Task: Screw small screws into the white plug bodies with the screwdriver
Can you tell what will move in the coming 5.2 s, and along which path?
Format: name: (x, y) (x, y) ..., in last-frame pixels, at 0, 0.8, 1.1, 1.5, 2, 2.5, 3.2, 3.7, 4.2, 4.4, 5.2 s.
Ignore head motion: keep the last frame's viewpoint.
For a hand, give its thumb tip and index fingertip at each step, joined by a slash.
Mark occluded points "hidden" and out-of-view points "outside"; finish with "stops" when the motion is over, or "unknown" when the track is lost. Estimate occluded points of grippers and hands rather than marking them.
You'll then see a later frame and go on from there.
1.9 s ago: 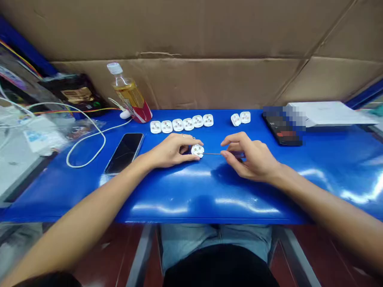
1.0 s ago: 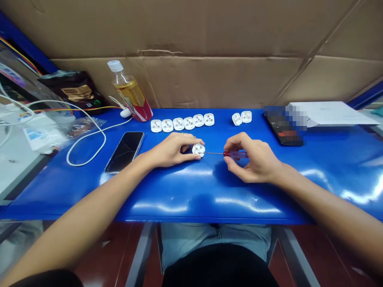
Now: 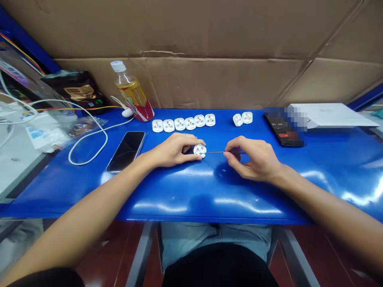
red-handled screwdriver: (226, 152) (226, 152) (227, 152) (226, 152) (225, 153) (225, 153) (227, 150) (225, 151) (230, 145) (231, 143) (226, 151)
left hand: (203, 160)/(207, 149) (203, 161)/(207, 149) (203, 161)/(207, 150) (204, 161)/(207, 150) (203, 161)/(207, 150) (203, 161)/(207, 150) (203, 161)/(207, 149) (203, 161)/(206, 150) (205, 160)/(210, 145) (199, 157)/(204, 136) (198, 158)/(196, 149)
right hand: (227, 154)/(227, 154) (229, 156)/(227, 155) (229, 154)/(228, 154) (229, 153)/(227, 150) (228, 152)/(227, 149) (228, 152)/(227, 148) (228, 154)/(226, 146) (226, 154)/(226, 154) (228, 142)/(232, 147) (232, 142)/(235, 145) (227, 153)/(226, 154)

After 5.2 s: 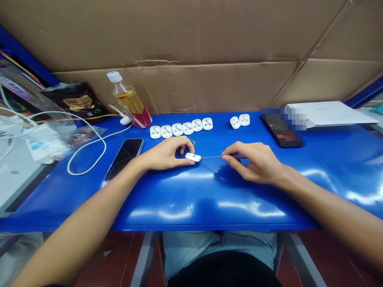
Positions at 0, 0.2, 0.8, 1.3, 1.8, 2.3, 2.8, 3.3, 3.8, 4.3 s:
red-handled screwdriver: (224, 156) (223, 158) (222, 159) (224, 158) (223, 159) (226, 148) (225, 150) (225, 151) (222, 151) (218, 154)
small metal screw: hidden hidden hidden hidden hidden (196, 143) (199, 146) (201, 150) (197, 149) (198, 153)
left hand: (197, 164)/(194, 154) (196, 165)/(194, 152) (197, 169)/(200, 148) (193, 146)/(194, 144) (191, 145)/(192, 145) (195, 139)/(193, 139) (202, 149)/(199, 146) (203, 152)/(200, 148) (195, 167)/(201, 143) (196, 162)/(198, 150)
right hand: (225, 158)/(224, 159) (224, 161)/(222, 162) (222, 163)/(219, 163) (225, 161)/(223, 161) (225, 162)/(223, 163) (229, 152)/(226, 150) (229, 156)/(224, 154) (229, 156)/(224, 154) (227, 157)/(221, 154) (225, 159)/(216, 156)

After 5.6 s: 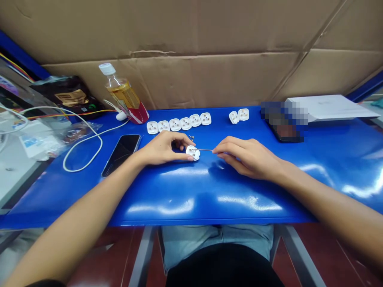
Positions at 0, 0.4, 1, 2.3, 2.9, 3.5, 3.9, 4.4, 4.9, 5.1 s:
red-handled screwdriver: (216, 151) (216, 150) (217, 150) (221, 152) (223, 151) (223, 151) (224, 150) (224, 150) (226, 147) (226, 144)
left hand: (195, 160)/(195, 148) (195, 159)/(197, 146) (194, 159)/(201, 145) (197, 160)/(201, 146) (198, 161)/(202, 147) (199, 161)/(201, 147) (200, 162)/(205, 149) stops
right hand: (222, 156)/(213, 152) (222, 157)/(214, 153) (223, 156)/(215, 152) (223, 158)/(217, 146) (224, 155)/(224, 144) (224, 156)/(221, 144) (225, 155)/(224, 142) (223, 151)/(226, 141) (221, 152)/(229, 138) (224, 142)/(231, 139)

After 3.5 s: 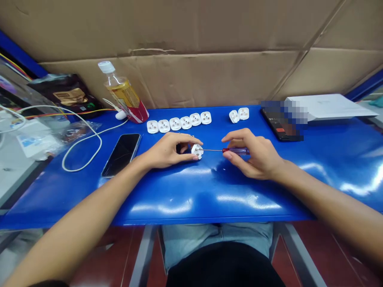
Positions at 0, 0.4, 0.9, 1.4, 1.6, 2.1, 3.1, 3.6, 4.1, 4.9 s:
red-handled screwdriver: (224, 150) (225, 149) (225, 149) (227, 146) (227, 142) (226, 145) (227, 143) (223, 160) (230, 141) (242, 121)
white plug body: (197, 151) (199, 153) (198, 153) (198, 153) (198, 153) (198, 153) (202, 155) (202, 153) (219, 132) (218, 117)
left hand: (199, 160)/(202, 146) (201, 161)/(206, 148) (202, 161)/(207, 149) (202, 162)/(207, 147) (202, 162)/(207, 148) (203, 163)/(207, 148) (205, 163)/(210, 150) (205, 163)/(210, 148) (202, 156)/(206, 148) (202, 160)/(205, 156)
right hand: (225, 155)/(223, 142) (226, 153)/(225, 141) (224, 150)/(227, 140) (222, 151)/(230, 137) (225, 141)/(232, 138) (224, 141)/(229, 138) (223, 141)/(229, 142) (214, 162)/(206, 160) (225, 140)/(222, 140) (233, 125)/(236, 112)

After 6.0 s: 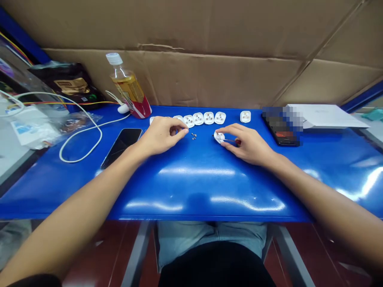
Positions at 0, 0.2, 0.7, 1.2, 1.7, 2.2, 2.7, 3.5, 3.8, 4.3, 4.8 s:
red-handled screwdriver: (235, 142) (217, 155) (223, 139) (216, 144) (215, 144) (220, 139) (217, 144) (220, 140) (222, 139) stops
white plug body: (220, 137) (203, 149) (199, 153) (194, 150) stops
small metal screw: hidden hidden hidden hidden hidden (194, 135) (195, 142) (195, 137) (195, 135) (197, 135) (201, 139)
left hand: (188, 131)/(188, 131) (187, 131)/(188, 128) (198, 154)/(186, 147) (195, 157)/(194, 146) (192, 158)/(192, 144) (190, 138)/(190, 132) (187, 143)/(187, 140) (196, 139)/(195, 139) (197, 134)/(195, 137) (199, 135)/(196, 139) (202, 140)/(200, 143)
right hand: (223, 143)/(216, 133) (209, 156)/(199, 145) (227, 141)/(219, 141) (217, 149)/(215, 146) (217, 147)/(215, 145) (225, 145)/(221, 141) (219, 148)/(217, 145) (223, 145)/(221, 142) (227, 144)/(223, 142) (228, 143)/(225, 141) (226, 145)/(223, 143)

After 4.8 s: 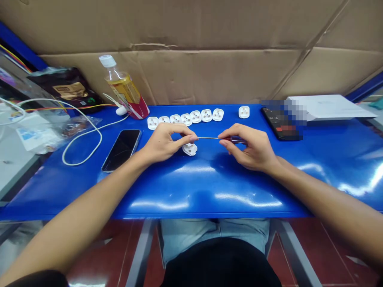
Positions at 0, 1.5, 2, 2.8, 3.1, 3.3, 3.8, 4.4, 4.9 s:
red-handled screwdriver: (220, 138) (217, 144) (216, 146) (218, 146) (220, 145) (220, 147) (227, 154) (227, 150) (226, 145)
small metal screw: (197, 138) hidden hidden hidden hidden hidden (202, 159) (200, 154) (199, 145)
left hand: (198, 138)/(197, 142) (195, 158)/(200, 146) (196, 158)/(200, 147) (196, 157)/(200, 145) (196, 158)/(200, 146) (195, 160)/(202, 148) (196, 158)/(201, 146) (195, 155)/(201, 139) (198, 150)/(201, 146)
right hand: (221, 143)/(219, 141) (219, 147)/(218, 147) (219, 150)/(214, 149) (220, 148)/(218, 141) (223, 146)/(223, 137) (221, 146)/(220, 141) (231, 150)/(226, 146) (230, 147)/(228, 146) (229, 146)/(227, 143)

